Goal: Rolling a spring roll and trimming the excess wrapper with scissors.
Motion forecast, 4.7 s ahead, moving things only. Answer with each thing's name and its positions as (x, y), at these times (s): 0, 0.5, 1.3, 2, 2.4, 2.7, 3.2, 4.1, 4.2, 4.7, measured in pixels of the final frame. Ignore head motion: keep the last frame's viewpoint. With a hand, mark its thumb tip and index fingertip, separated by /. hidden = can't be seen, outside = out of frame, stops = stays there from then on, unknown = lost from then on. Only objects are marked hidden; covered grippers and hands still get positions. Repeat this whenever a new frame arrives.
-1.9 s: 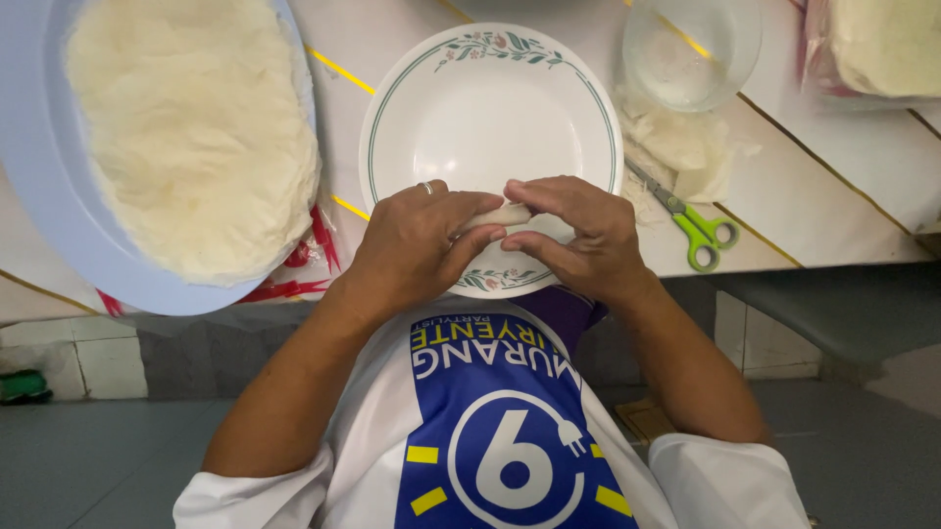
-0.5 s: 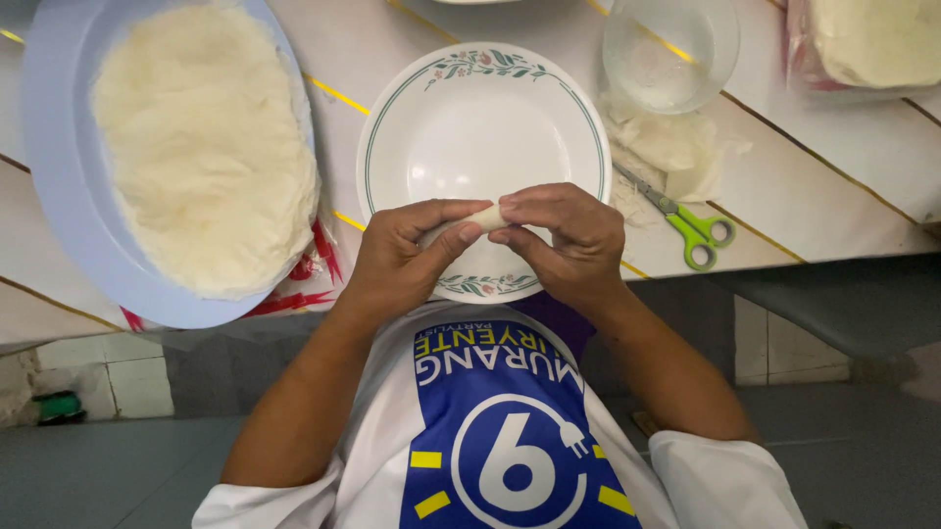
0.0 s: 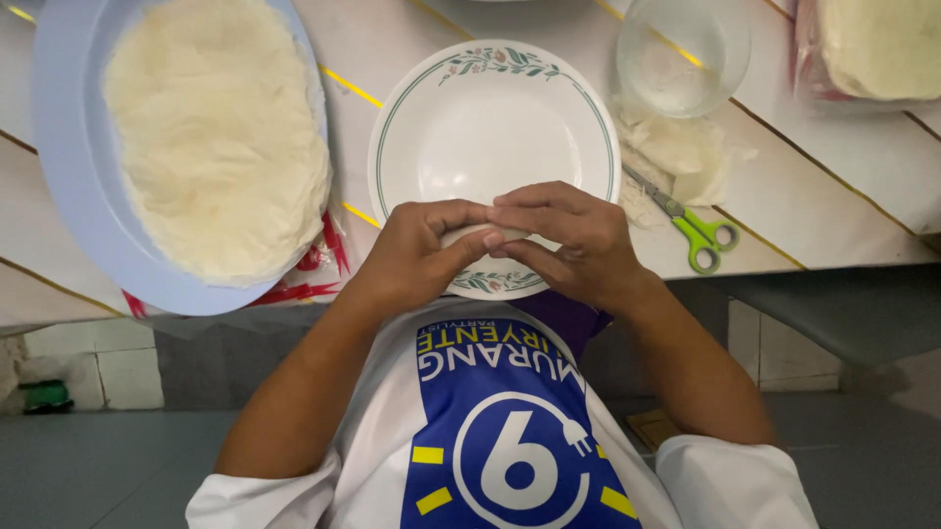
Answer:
spring roll: (485, 234) (477, 228) (489, 212) (461, 172) (473, 181) (474, 181) (484, 198) (468, 240) stops
left hand: (499, 235)/(510, 219) (490, 229)/(496, 217) (495, 196)/(501, 197) (452, 162)/(455, 162) (463, 174)/(459, 165) (475, 182)/(461, 171) (491, 201)/(477, 190) (494, 236)/(492, 182) (496, 238)/(497, 185) (484, 242)/(473, 163)
right hand: (496, 240)/(489, 214) (495, 261)/(497, 200) (500, 205)/(518, 128) (514, 230)/(520, 188) (485, 241)/(507, 184) (494, 227)/(508, 180) (516, 223)/(537, 161) (492, 215)/(502, 173) (494, 198)/(499, 173) (482, 241)/(476, 219)

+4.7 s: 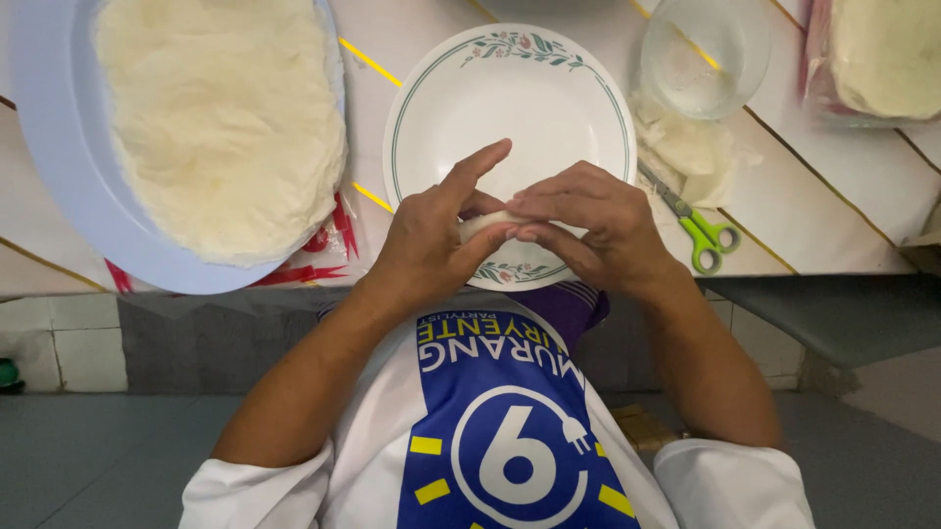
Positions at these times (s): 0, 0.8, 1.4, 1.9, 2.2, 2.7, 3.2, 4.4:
spring roll: (497, 223) (499, 230) (516, 224) (521, 224) (544, 216) (525, 229) (528, 233) (495, 215)
left hand: (512, 231)/(508, 149) (515, 236)/(516, 161) (509, 232)/(511, 162) (472, 205)/(484, 164) (425, 260)/(401, 219) (442, 301)/(419, 252) (514, 245)/(528, 224) (499, 220)/(510, 193)
right hand: (513, 229)/(509, 206) (526, 235)/(517, 221) (524, 253)/(521, 193) (534, 237)/(539, 204) (557, 227)/(568, 196) (532, 245)/(544, 216) (521, 247)/(530, 214) (524, 241)/(530, 167)

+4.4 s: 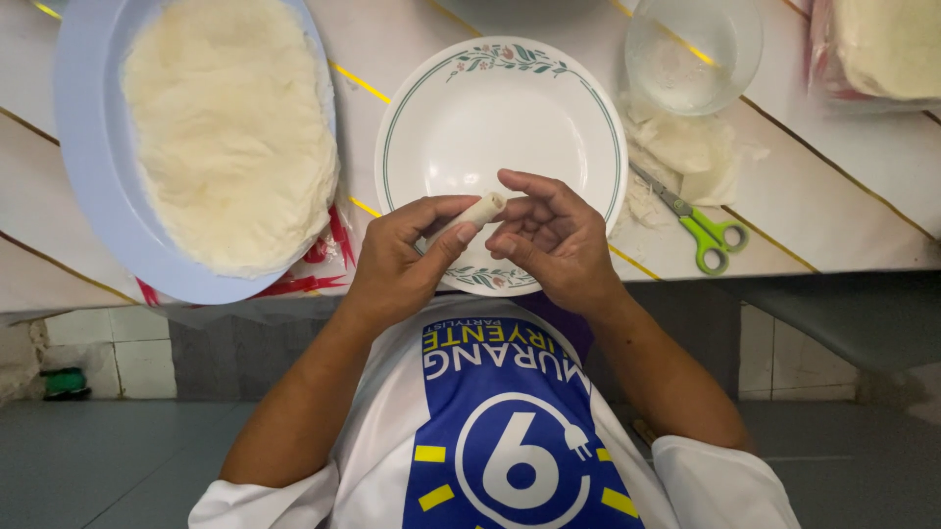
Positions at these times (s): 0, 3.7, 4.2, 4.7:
right hand: (500, 244)/(505, 173) (590, 222)/(638, 189) stops

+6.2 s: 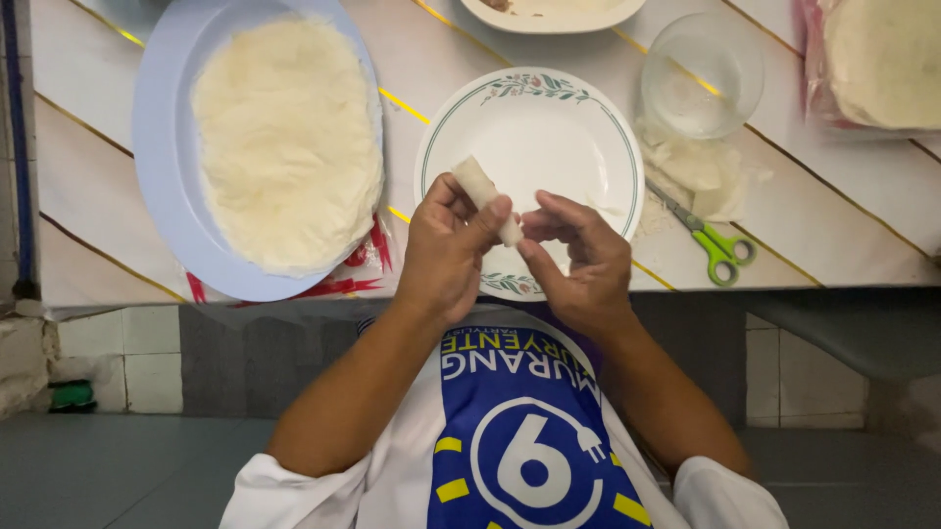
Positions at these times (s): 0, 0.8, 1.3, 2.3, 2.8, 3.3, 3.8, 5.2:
spring roll: (487, 200) (484, 212) (496, 214) (510, 227) (508, 233) (503, 233) stops
left hand: (502, 199)/(485, 190) (505, 216)/(484, 203) (517, 226)/(499, 201) (529, 233)/(522, 204) (527, 240)/(527, 212) (517, 240)/(520, 213) (515, 240)/(518, 216) (512, 241)/(517, 221)
right hand: (521, 244)/(541, 193) (515, 234)/(517, 219) (530, 224)/(513, 218) (531, 229)/(540, 203) (531, 229)/(533, 216) (527, 231)/(532, 219) (533, 241)/(545, 216) (524, 238)/(528, 227)

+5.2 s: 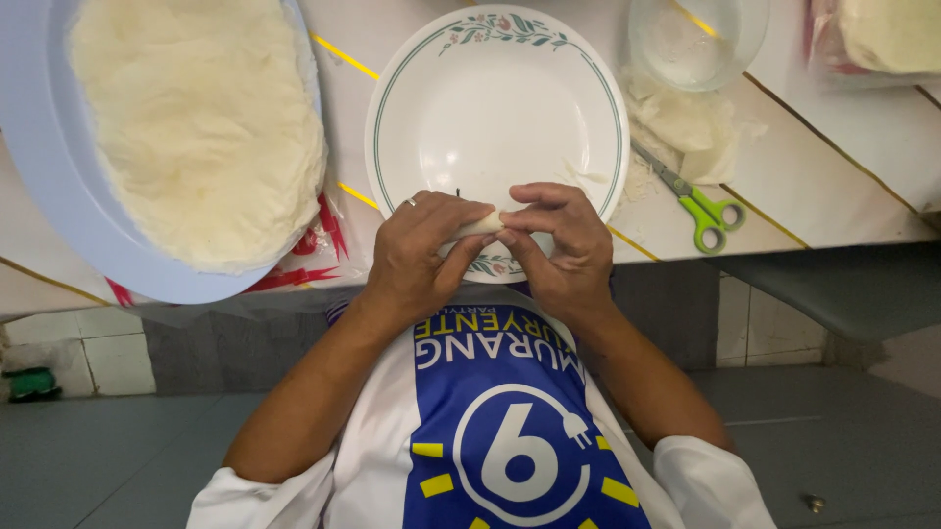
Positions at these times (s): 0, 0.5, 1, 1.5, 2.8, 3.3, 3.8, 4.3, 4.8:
spring roll: (473, 225) (476, 224) (480, 223) (478, 221) (483, 223) (497, 218) (562, 200) (597, 186) (634, 190)
green-handled scissors: (690, 197) (690, 197) (690, 197) (690, 197) (690, 197) (690, 197) (699, 212) (696, 234) (719, 264)
left hand: (489, 230)/(494, 207) (488, 232)/(493, 201) (489, 230)/(497, 206) (493, 228)/(499, 201) (495, 229)/(503, 203) (513, 227)/(519, 196) (585, 207)/(585, 183) (617, 194)/(619, 174) (655, 203)/(660, 181)
right hand: (503, 229)/(507, 216) (497, 236)/(510, 215) (503, 230)/(510, 217) (523, 233)/(532, 213) (515, 236)/(531, 220) (702, 234)/(721, 217) (714, 246)/(729, 225) (722, 267)/(734, 231) (690, 300)/(708, 263)

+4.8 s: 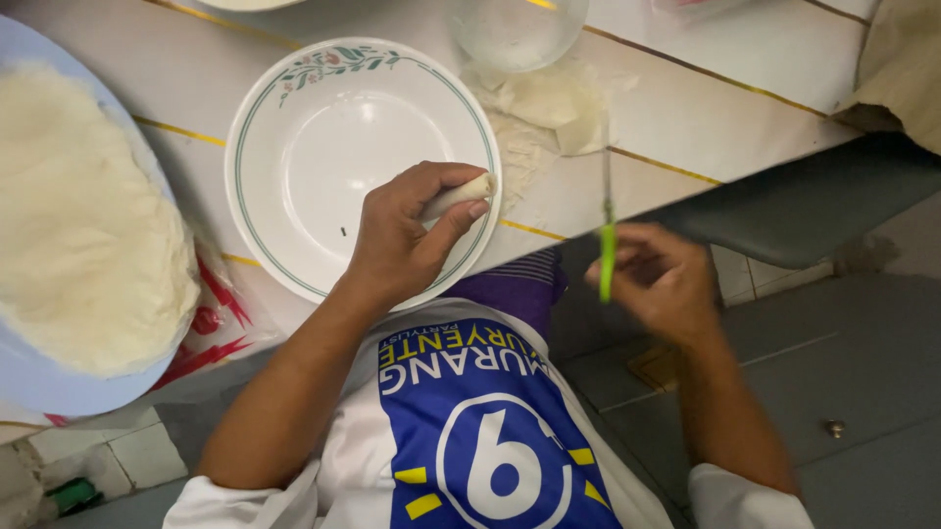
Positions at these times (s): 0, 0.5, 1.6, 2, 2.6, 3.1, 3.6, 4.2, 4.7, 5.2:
spring roll: (457, 195) (484, 190) (482, 200) (483, 203) (479, 205) (475, 206) (478, 200) (465, 202) (410, 204) (408, 212)
green-handled scissors: (607, 232) (543, 249) (534, 257) (533, 263) (534, 268) (537, 258) (534, 263) (593, 188) (523, 177) (520, 159)
left hand: (481, 203)/(480, 180) (508, 197)/(510, 174) (504, 204)/(510, 184) (506, 208)/(514, 194) (502, 210)/(513, 203) (500, 207)/(509, 200) (503, 207)/(508, 183) (482, 207)/(489, 183) (427, 209)/(430, 183) (428, 212)/(432, 186)
right hand: (588, 276)/(597, 235) (542, 320)/(538, 264) (528, 318)/(520, 274) (528, 318)/(521, 278) (529, 325)/(519, 279) (526, 315)/(520, 272) (517, 314)/(528, 260) (587, 234)/(621, 187) (562, 208)/(556, 169) (568, 189)/(552, 148)

